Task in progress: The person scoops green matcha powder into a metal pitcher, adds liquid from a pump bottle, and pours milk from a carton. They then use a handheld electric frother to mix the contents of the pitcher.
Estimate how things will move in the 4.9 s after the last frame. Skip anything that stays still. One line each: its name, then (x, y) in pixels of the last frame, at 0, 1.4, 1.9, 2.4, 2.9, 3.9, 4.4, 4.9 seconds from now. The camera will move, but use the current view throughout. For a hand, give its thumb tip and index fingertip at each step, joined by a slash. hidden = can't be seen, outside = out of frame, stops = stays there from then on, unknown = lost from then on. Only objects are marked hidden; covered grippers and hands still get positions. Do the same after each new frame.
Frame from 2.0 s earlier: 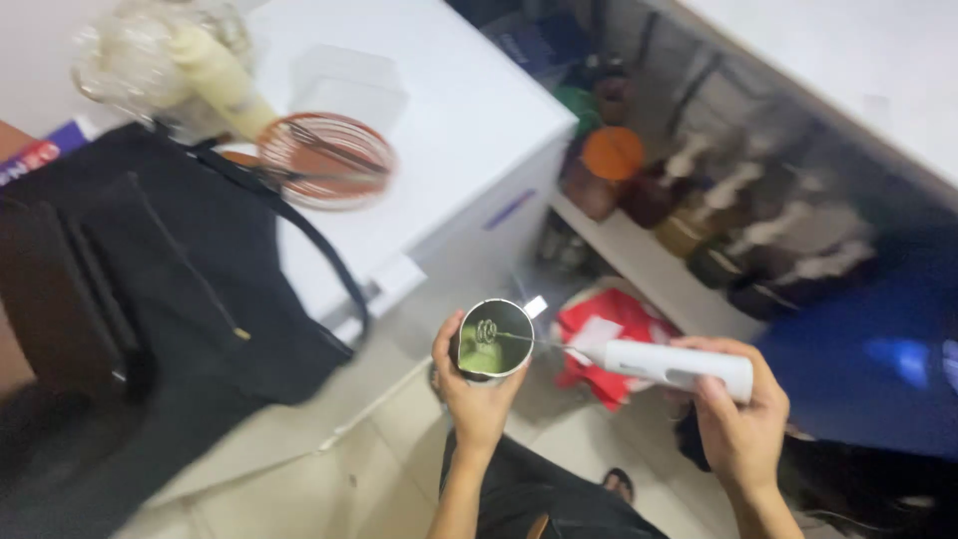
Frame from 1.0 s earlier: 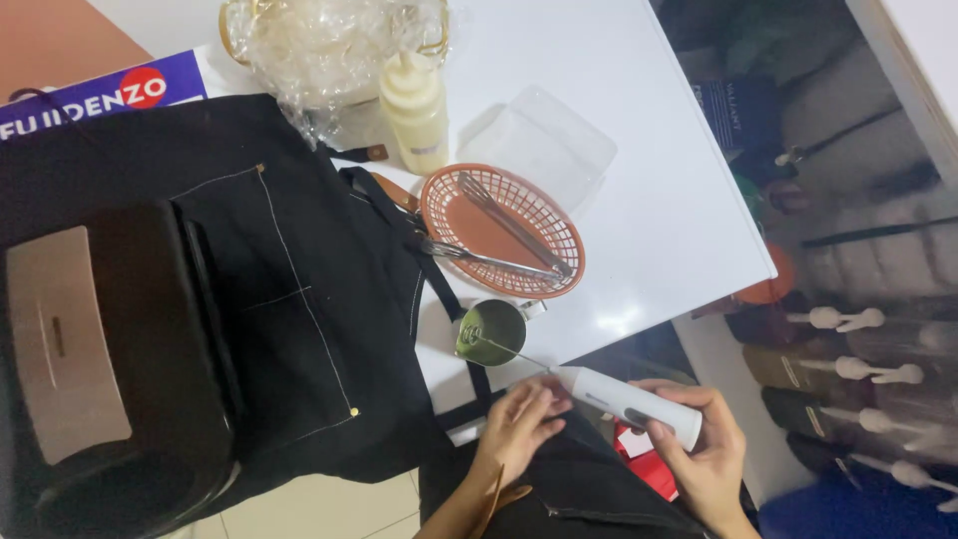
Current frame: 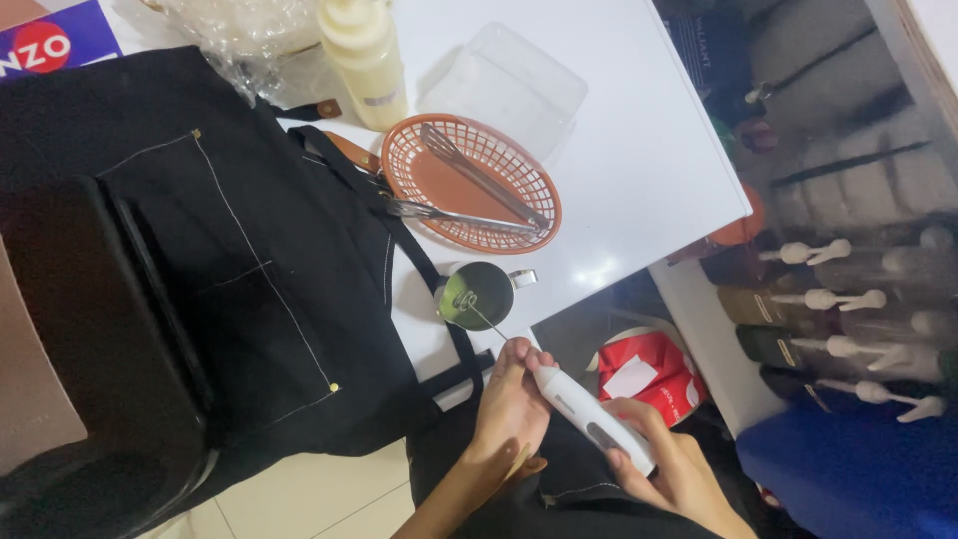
small metal pitcher: (476, 296) (476, 296) (476, 296) (476, 296) (494, 295) stops
white handheld electric frother: (591, 418) (589, 414) (590, 410) (587, 347) (577, 333) (592, 314) (618, 314) (622, 321)
left hand: (513, 345)/(524, 357) (508, 337)/(519, 349) (509, 334)/(520, 345) (466, 350)/(415, 313) (500, 316)/(462, 261) stops
right hand: (610, 457)/(612, 406) (621, 432)/(588, 433) (605, 456)/(618, 401) (586, 365)/(610, 325) (568, 347)/(597, 312) (598, 332)/(630, 297) (628, 321)/(662, 299) (641, 329)/(672, 304)

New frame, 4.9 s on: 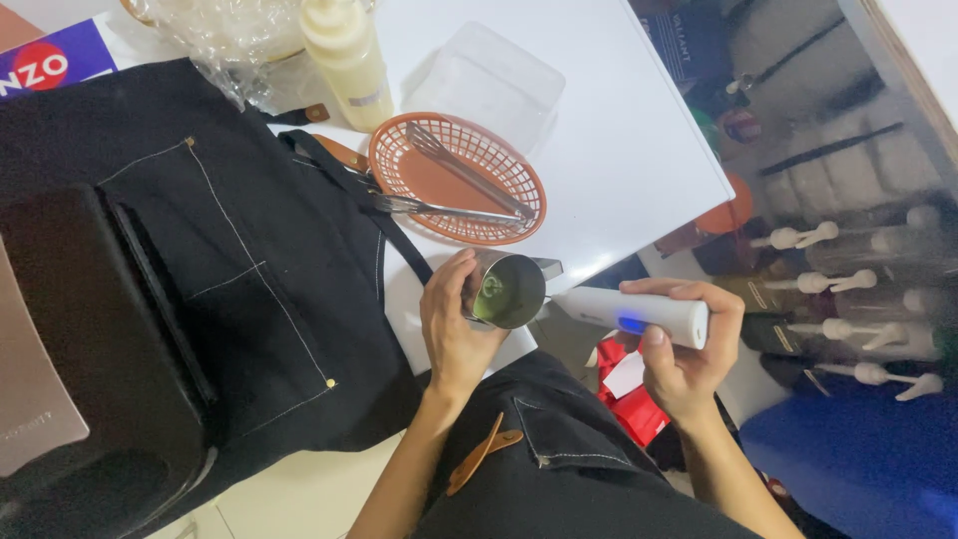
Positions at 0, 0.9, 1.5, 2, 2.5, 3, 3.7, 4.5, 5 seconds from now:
small metal pitcher: (507, 290) (503, 286) (503, 286) (492, 285) stops
white handheld electric frother: (630, 314) (628, 307) (630, 307) (615, 302) (610, 306) (639, 310) (606, 360) (577, 412) (585, 417)
left hand: (516, 311)/(470, 261) (510, 307)/(463, 257) (511, 308)/(464, 259) (507, 305)/(456, 253) (510, 311)/(449, 253) (503, 350)/(500, 337) (531, 313)/(554, 320) (521, 326)/(520, 340) (523, 323)/(523, 336)
right hand: (650, 322)/(682, 294) (643, 315)/(675, 288) (645, 314)/(678, 287) (629, 307)/(657, 281) (625, 311)/(656, 287) (676, 319)/(697, 295) (637, 379)/(647, 365) (595, 439)/(579, 399) (612, 438)/(591, 409)

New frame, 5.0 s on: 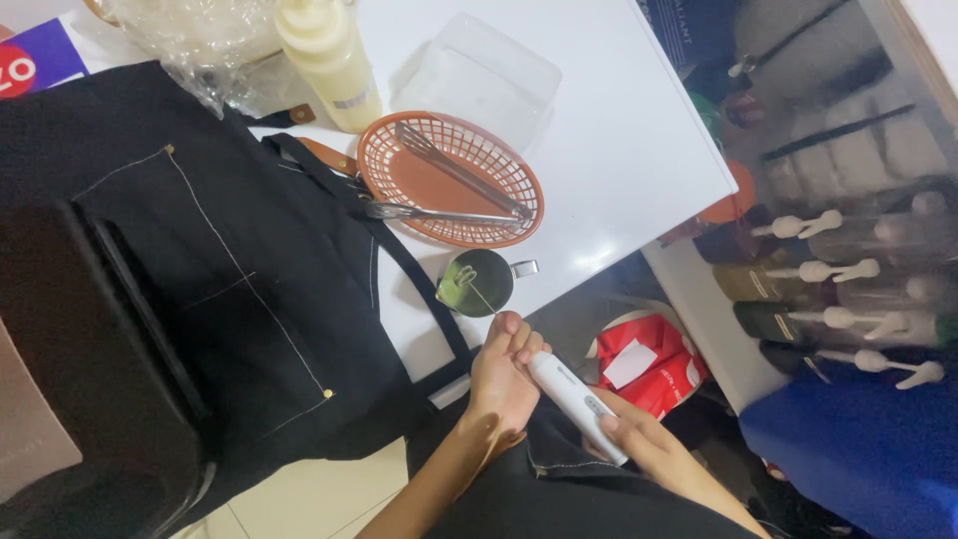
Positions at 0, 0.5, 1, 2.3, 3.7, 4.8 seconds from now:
small metal pitcher: (477, 283) (477, 283) (477, 283) (477, 283) (473, 283) outside
white handheld electric frother: (578, 407) (582, 407) (582, 391) (601, 393) (600, 375) (497, 428)
left hand: (510, 317)/(511, 331) (508, 315)/(510, 330) (496, 308)/(509, 323) (541, 338)/(545, 347) (503, 313)/(441, 252) outside
right hand: (605, 425)/(583, 398) (618, 415)/(586, 415) (598, 421)/(584, 372) (615, 424)/(605, 376) (620, 405)/(608, 365) (532, 409)/(502, 373)

